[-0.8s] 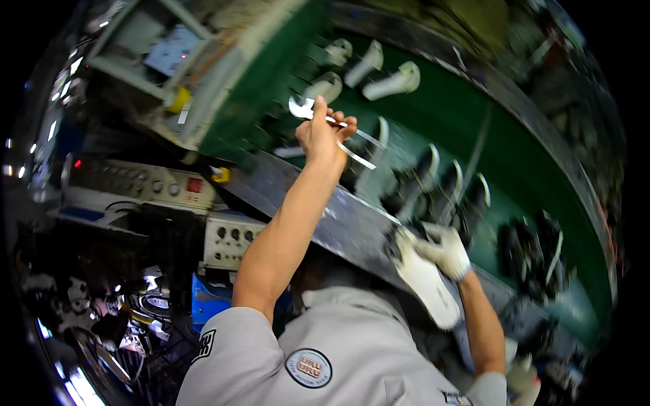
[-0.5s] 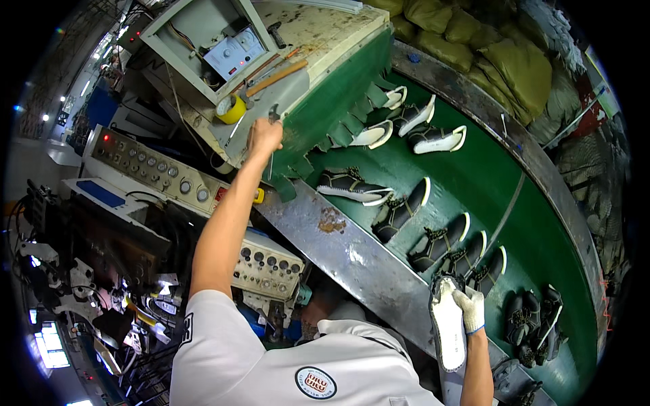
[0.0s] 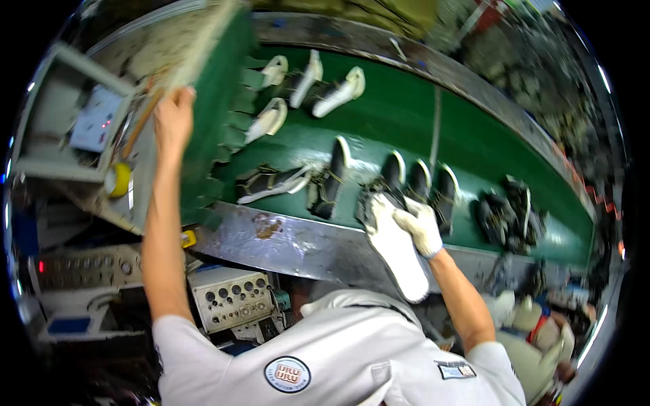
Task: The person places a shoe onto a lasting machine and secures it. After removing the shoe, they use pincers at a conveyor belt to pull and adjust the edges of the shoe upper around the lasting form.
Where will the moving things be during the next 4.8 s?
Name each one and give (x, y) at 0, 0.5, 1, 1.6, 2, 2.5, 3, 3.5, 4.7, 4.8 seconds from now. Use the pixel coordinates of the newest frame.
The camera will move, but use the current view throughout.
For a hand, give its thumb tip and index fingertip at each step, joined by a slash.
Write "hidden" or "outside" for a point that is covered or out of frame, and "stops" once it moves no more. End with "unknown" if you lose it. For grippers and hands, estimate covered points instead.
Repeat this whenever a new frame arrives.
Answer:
dark shoe on a last with white insole: (392, 244) (376, 236) (405, 251) (439, 260) (434, 263) (422, 261) (419, 261) (417, 269) stops
left hand: (186, 102)/(188, 108) (363, 187)/(355, 213) (395, 215)/(389, 231) (437, 230)/(429, 242) (438, 229)/(431, 236) (417, 237)/(413, 240) (402, 262)/(401, 259) (402, 252)/(403, 253) (397, 256)/(397, 257) (396, 255)/(397, 256)
right hand: (392, 213)/(385, 203) (388, 223)/(388, 194) (422, 256)/(432, 217) (452, 235)/(446, 232) (448, 231)/(443, 235) (435, 239)/(431, 240) (433, 243)/(429, 243) (437, 254)/(429, 243) (432, 265)/(427, 262) (432, 265)/(427, 260)

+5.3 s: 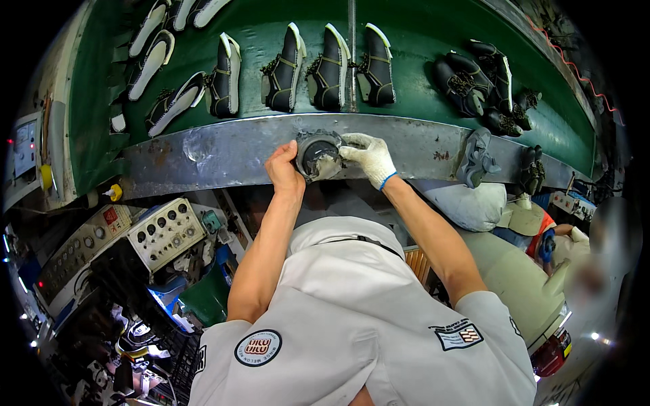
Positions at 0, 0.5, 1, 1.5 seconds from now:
dark shoe on a last with white insole: (319, 155) (322, 161) (322, 176) (329, 174)
left hand: (291, 139)/(296, 140) (304, 139)/(304, 159) (310, 148)/(304, 171) (308, 140)/(307, 165)
right hand: (342, 147)/(341, 138) (327, 139)/(331, 145) (325, 145)/(329, 155) (328, 136)/(327, 150)

